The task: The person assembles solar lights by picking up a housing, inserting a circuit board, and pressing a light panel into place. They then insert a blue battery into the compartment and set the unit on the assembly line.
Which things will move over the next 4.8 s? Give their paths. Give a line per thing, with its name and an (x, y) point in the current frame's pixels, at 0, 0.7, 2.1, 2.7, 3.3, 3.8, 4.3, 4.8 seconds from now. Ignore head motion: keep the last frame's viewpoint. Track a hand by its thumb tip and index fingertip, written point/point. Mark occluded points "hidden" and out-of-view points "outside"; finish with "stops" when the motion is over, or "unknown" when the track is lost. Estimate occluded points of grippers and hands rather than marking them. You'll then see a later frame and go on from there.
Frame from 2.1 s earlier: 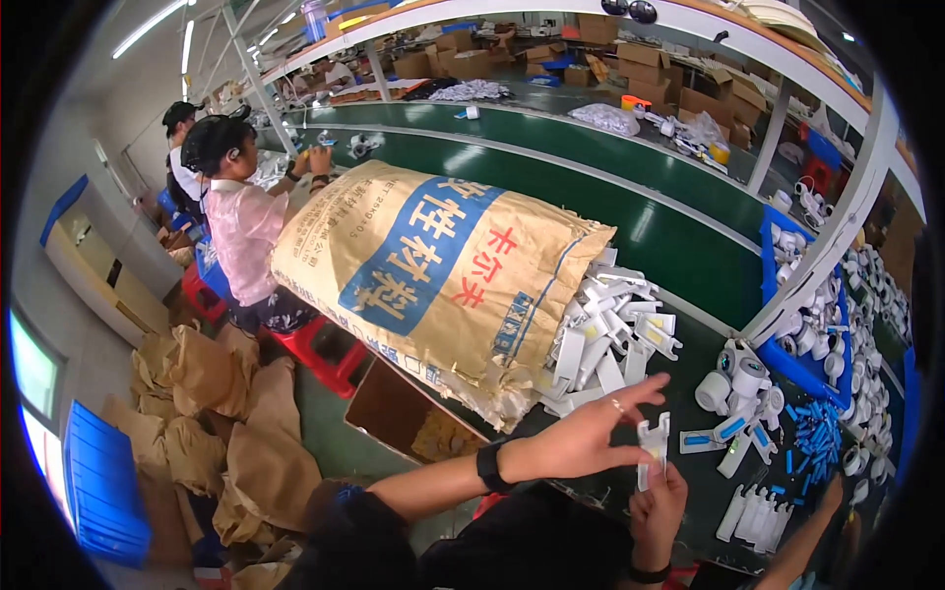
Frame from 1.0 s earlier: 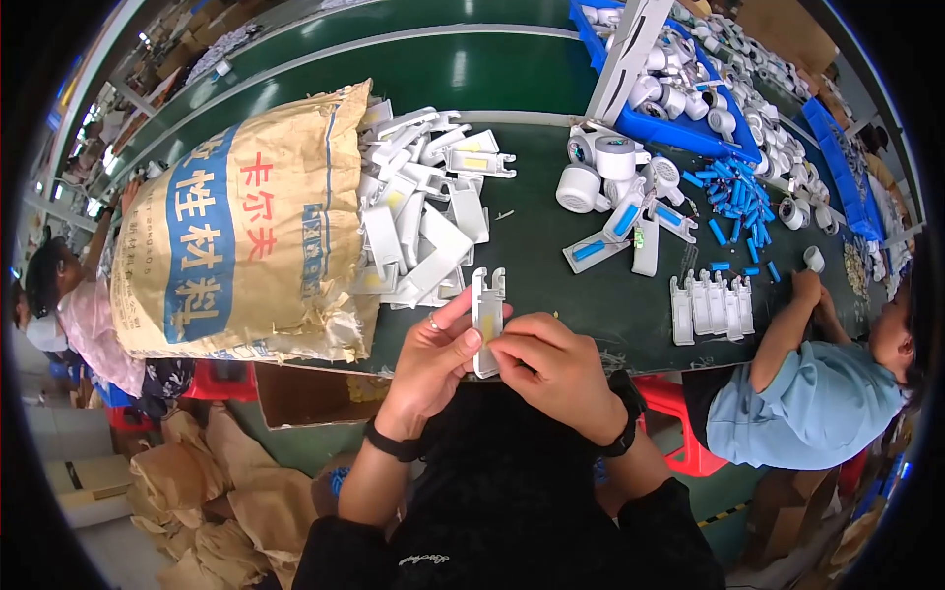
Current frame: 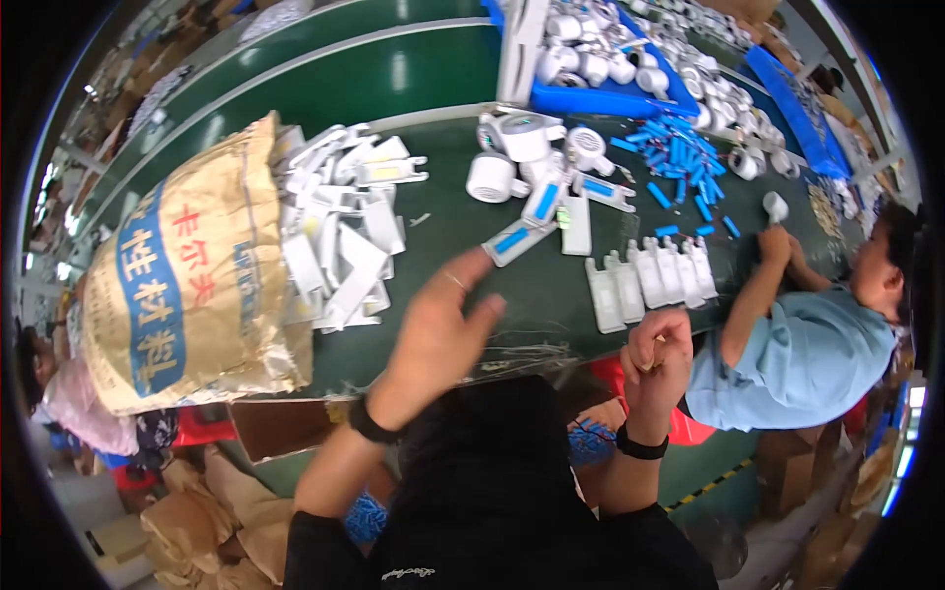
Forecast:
white plastic handle housing: (388, 171) (443, 158) (406, 351) (411, 359) (560, 297) (570, 298) stops
white plastic handle housing: (382, 221) (382, 221) (382, 221) (382, 221) (382, 221) (393, 228) (449, 351) (438, 378)
yellow tape backing strips: (647, 361) hidden hidden (482, 353) (680, 362) hidden hidden hidden
left hand: (492, 297)/(482, 250) (416, 169)/(415, 161) (399, 348)/(413, 301) (411, 354)/(422, 305) (570, 311)/(560, 275) (376, 229)/(409, 202) (431, 370)/(447, 367) (434, 401)/(432, 340)
right hand: (648, 340)/(652, 336) (564, 306)/(553, 301) (439, 378)/(425, 371) (450, 343)/(448, 336) (690, 344)/(702, 332) (527, 356)/(508, 352) (456, 326)/(446, 348) (438, 373)/(434, 374)

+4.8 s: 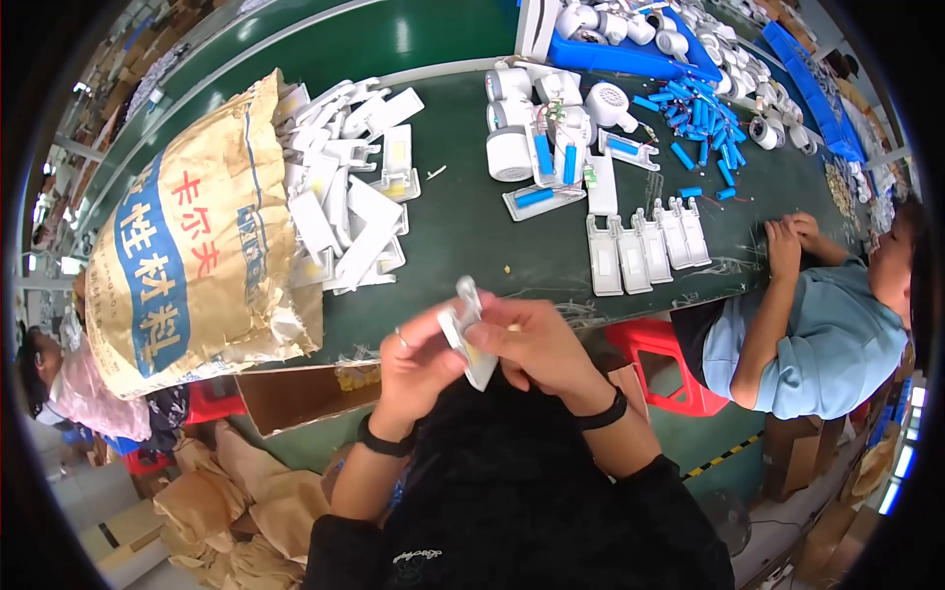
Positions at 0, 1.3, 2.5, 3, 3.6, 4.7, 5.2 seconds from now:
white plastic handle housing: (470, 336) (555, 265) (683, 232) (698, 237) stops
yellow tape backing strips: hidden (642, 328) hidden (335, 389) hidden hidden hidden
white round head with wired battery housing: hidden hidden hidden hidden (506, 161) (502, 169) (439, 209)
white round head with wired battery housing: hidden hidden hidden hidden (564, 129) (581, 132) (520, 216)
left hand: (463, 362)/(462, 295) (550, 262)/(552, 237) (685, 258)/(657, 216) (309, 459)/(288, 449) (371, 389)/(354, 368) (517, 175)/(472, 158) (434, 248)/(438, 196)
right hand: (466, 332)/(461, 333) (653, 314)/(660, 314) (669, 353)/(668, 328) (329, 362)/(336, 362) (393, 430)/(378, 407) (554, 208)/(555, 180) (597, 133)/(609, 93)

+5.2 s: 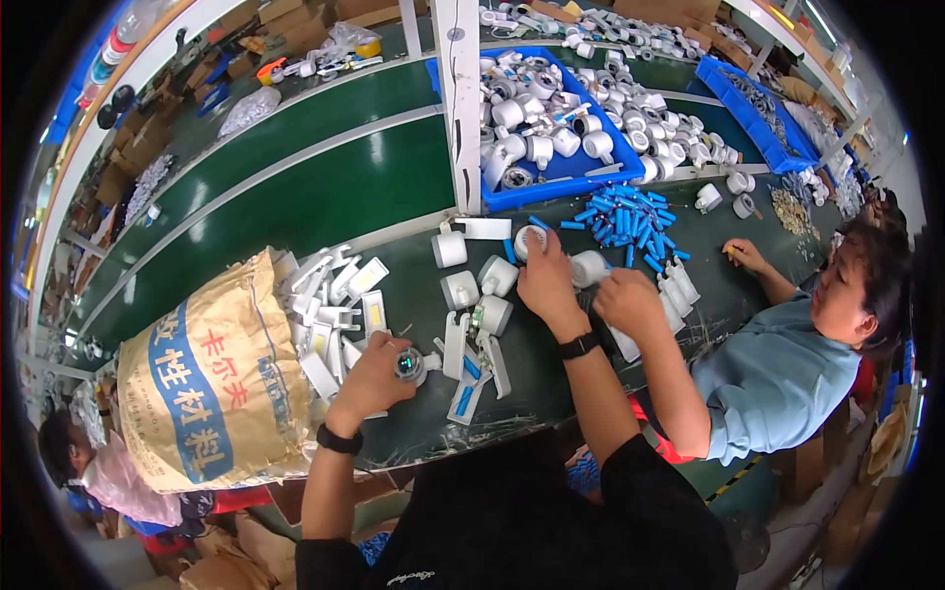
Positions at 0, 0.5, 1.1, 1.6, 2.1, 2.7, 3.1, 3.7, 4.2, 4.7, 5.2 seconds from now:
white round head with wired battery housing: (408, 364) (404, 425) stops
white round head with wired battery housing: (449, 248) (449, 248) (430, 257) (440, 242) (423, 261) (423, 268) stops
white round head with wired battery housing: (530, 242) (496, 261) (485, 268) (484, 275) (483, 271) (477, 269) stops
white round head with wired battery housing: (459, 289) (439, 307) (428, 319) stops
left hand: (409, 388)/(407, 346) (404, 363)/(399, 336) (425, 278)/(434, 244) (441, 241)/(444, 224) (446, 243)/(452, 232) (436, 251)/(437, 242) (436, 246)/(434, 236) (441, 251)/(437, 241) stops
right hand: (528, 265)/(533, 229) (449, 320)/(455, 293) (499, 291)/(505, 262) (499, 299)/(507, 261) (495, 294)/(504, 262) (493, 296)/(501, 272) (552, 300)/(550, 282) (527, 281)/(524, 276) (520, 289)/(518, 279) (520, 294)/(522, 287) (519, 294)/(521, 288)

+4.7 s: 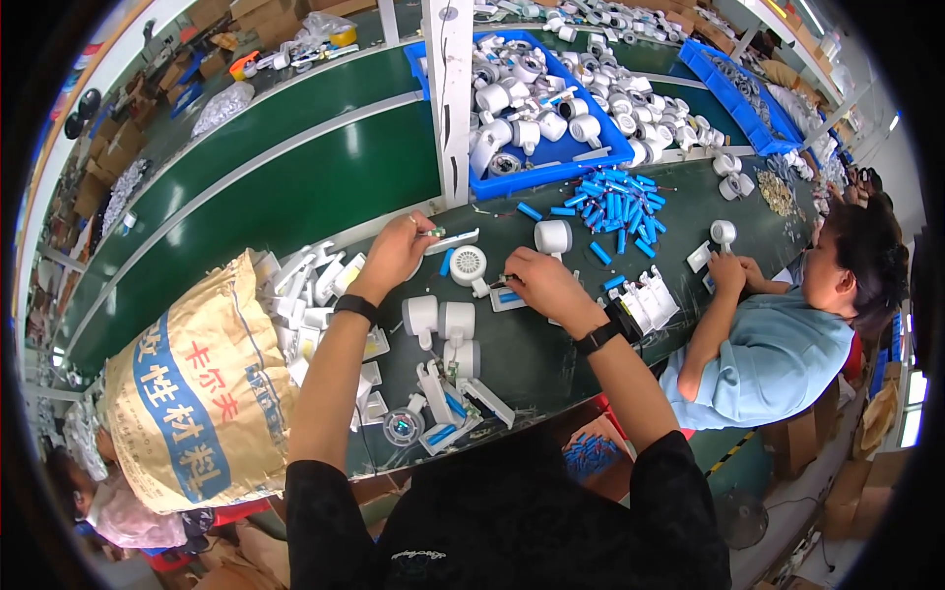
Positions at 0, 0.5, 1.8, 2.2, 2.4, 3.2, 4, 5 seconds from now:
white round head with wired battery housing: (412, 268) (422, 267) (424, 276) (419, 270) (402, 268) (280, 183) (217, 243) (217, 243)
white round head with wired battery housing: (468, 264) (468, 264) (473, 267) (476, 274) (464, 277) (329, 135) (260, 224) (260, 224)
white round head with wired battery housing: hidden hidden hidden (508, 223) (508, 223) (508, 223) (486, 230) (439, 239)
left hand: (432, 239)/(426, 230) (431, 238)/(425, 230) (429, 234)/(424, 227) (424, 258)/(413, 213) (411, 273)/(400, 226) (299, 210)/(273, 193) (479, 248)/(482, 208) (428, 273)/(429, 271)
right hand: (513, 283)/(514, 276) (512, 283)/(514, 277) (514, 280)/(514, 275) (499, 290)/(502, 252) (458, 281)/(475, 244) (351, 210)/(360, 186) (525, 250)/(543, 225) (544, 277)/(553, 271)

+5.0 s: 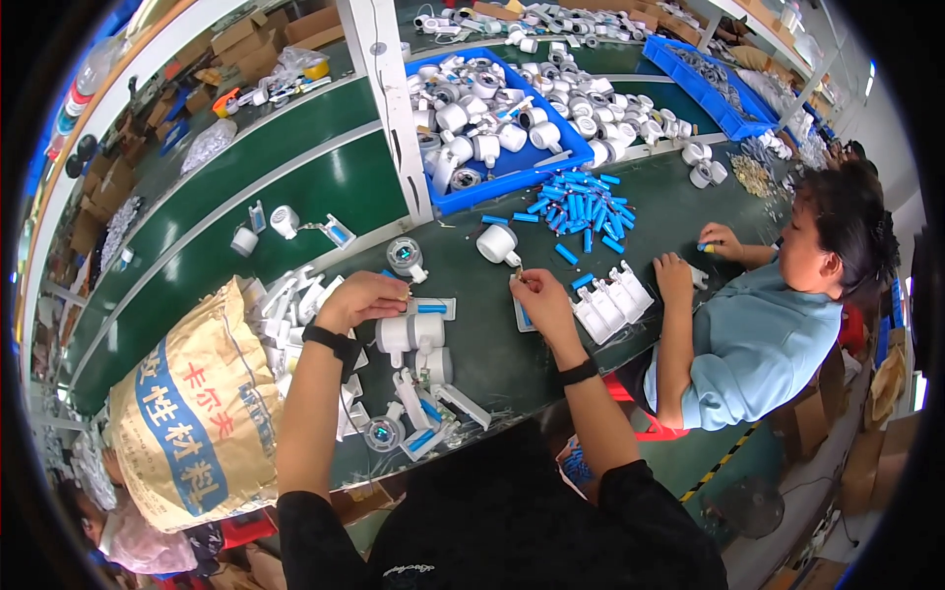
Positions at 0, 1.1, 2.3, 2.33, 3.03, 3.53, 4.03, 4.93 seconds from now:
white round head with wired battery housing: (405, 255) (400, 248) (403, 248) (403, 248) (402, 250) (399, 251) (296, 194) (240, 234)
white round head with wired battery housing: (496, 243) (488, 240) (489, 240) (489, 240) (488, 242) (467, 244) (346, 200) (288, 230)
white round head with wired battery housing: (393, 335) (393, 335) (393, 335) (393, 335) (393, 335) (393, 335) (393, 335) (392, 304)
white round head with wired battery housing: (427, 332) (427, 332) (427, 332) (427, 332) (427, 332) (427, 332) (424, 319) (420, 295)
left hand: (402, 289)/(404, 288) (389, 284)/(389, 272) (395, 291)/(393, 286) (395, 291)/(393, 286) (398, 290)/(395, 285) (417, 263)/(394, 239) (311, 197)/(295, 197) (402, 324)/(391, 282)
right hand: (513, 283)/(523, 277) (514, 276)/(521, 265) (506, 279)/(512, 277) (506, 279)/(512, 278) (504, 278)/(510, 276) (461, 266)/(479, 231) (357, 214)/(342, 181) (425, 312)/(422, 273)

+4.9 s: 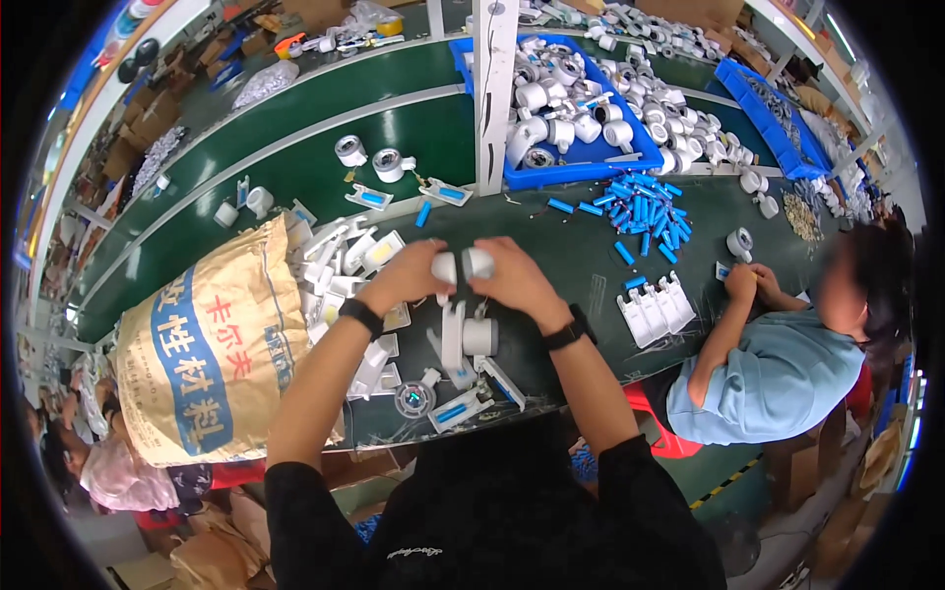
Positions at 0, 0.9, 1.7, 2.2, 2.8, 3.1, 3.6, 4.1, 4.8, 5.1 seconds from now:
white round head with wired battery housing: (443, 268) (434, 236) (435, 235) (439, 246) (440, 250) (443, 257) (445, 261) (439, 265) (449, 270) (450, 269)
white round head with wired battery housing: (477, 264) (504, 238) (498, 236) (497, 240) (496, 243) (499, 245) (499, 243) (506, 244) (517, 243) (518, 244)
left hand: (449, 291)/(444, 247) (466, 282)/(443, 278) (439, 275)/(436, 265) (431, 283)/(424, 275) (439, 291)/(434, 282) (454, 302)/(451, 290) (450, 302)/(446, 290) (448, 304)/(444, 293) (459, 319)/(464, 306) (459, 321)/(463, 306)
right hand: (475, 282)/(479, 243) (535, 244)/(539, 240) (525, 269)/(532, 256) (494, 271)/(501, 260) (499, 280)/(505, 271) (510, 283)/(515, 271) (513, 278)/(519, 268) (523, 279)/(528, 271) (531, 278)/(536, 272) (531, 279)/(537, 272)

